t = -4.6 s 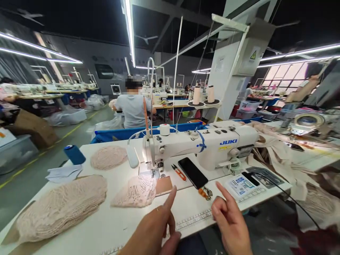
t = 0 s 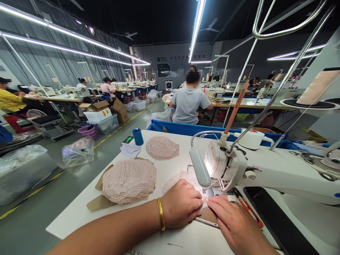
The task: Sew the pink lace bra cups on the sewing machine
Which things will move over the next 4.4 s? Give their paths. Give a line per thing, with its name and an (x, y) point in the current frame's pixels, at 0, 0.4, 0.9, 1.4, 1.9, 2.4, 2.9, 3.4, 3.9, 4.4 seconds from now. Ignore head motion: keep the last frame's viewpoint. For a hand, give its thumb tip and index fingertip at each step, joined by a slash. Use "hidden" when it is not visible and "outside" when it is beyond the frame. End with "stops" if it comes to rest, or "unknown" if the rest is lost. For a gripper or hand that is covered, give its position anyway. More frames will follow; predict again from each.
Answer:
pink lace bra cup: (187, 184) (185, 180) (184, 178) (193, 191) (207, 215) (213, 204) (212, 200) (211, 197) stops
left hand: (201, 213)/(199, 208) (201, 209)/(200, 204) (201, 203)/(200, 198) (194, 193)/(192, 192) (194, 194)/(196, 194) (204, 228)/(206, 215) (201, 218)/(201, 214) (199, 215)/(199, 207) stops
right hand: (223, 212)/(207, 204) (222, 208)/(206, 200) (222, 206)/(206, 193) (204, 220)/(196, 199) (223, 211)/(215, 204) (234, 209)/(219, 200) (226, 220)/(209, 214) (224, 216)/(208, 206) stops

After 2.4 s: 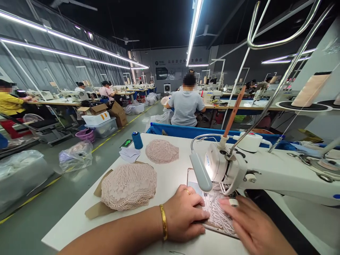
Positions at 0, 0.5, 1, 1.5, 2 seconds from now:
pink lace bra cup: (215, 208) (213, 204) (212, 201) stops
left hand: (206, 233)/(208, 219) (203, 223)/(203, 219) (201, 220)/(200, 212) stops
right hand: (236, 213)/(221, 203) (228, 224)/(211, 218) (226, 220)/(209, 210) stops

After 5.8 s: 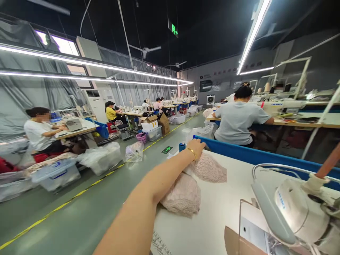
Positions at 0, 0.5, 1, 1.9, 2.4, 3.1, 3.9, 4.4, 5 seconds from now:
pink lace bra cup: (182, 191) (182, 195) (185, 203) outside outside outside outside outside outside
left hand: (205, 155)/(204, 150) (180, 214)/(178, 208) (215, 232)/(213, 231) outside outside outside outside outside outside

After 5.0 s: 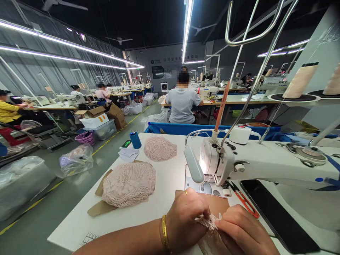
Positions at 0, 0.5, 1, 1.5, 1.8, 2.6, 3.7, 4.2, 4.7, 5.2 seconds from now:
pink lace bra cup: (211, 237) (211, 241) (210, 252) (208, 233) (209, 227) (209, 222) (204, 181) (205, 189) (206, 197) (211, 195)
left hand: (214, 215)/(205, 221) (220, 219)/(215, 227) (223, 248)/(212, 249) (207, 210)/(202, 213) (208, 214)/(201, 211) (205, 204)/(202, 200) unknown
right hand: (224, 232)/(215, 227) (224, 233)/(215, 225) (217, 226)/(223, 243) (207, 196)/(209, 205) (210, 199)/(207, 200) (213, 196)/(206, 197) (210, 192)/(218, 201) unknown

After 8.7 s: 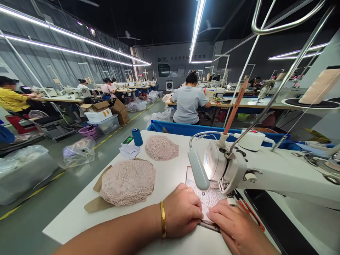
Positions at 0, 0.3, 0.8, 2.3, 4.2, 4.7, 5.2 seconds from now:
pink lace bra cup: (209, 201) (208, 200) (208, 198) (198, 187) hidden (210, 217) (208, 228)
left hand: (199, 221)/(200, 222) (200, 213)/(199, 213) (199, 211)/(199, 213) (196, 197)/(197, 187) unknown
right hand: (221, 222)/(208, 221) (223, 217)/(207, 211) (223, 217)/(207, 211) (224, 207)/(207, 198) unknown

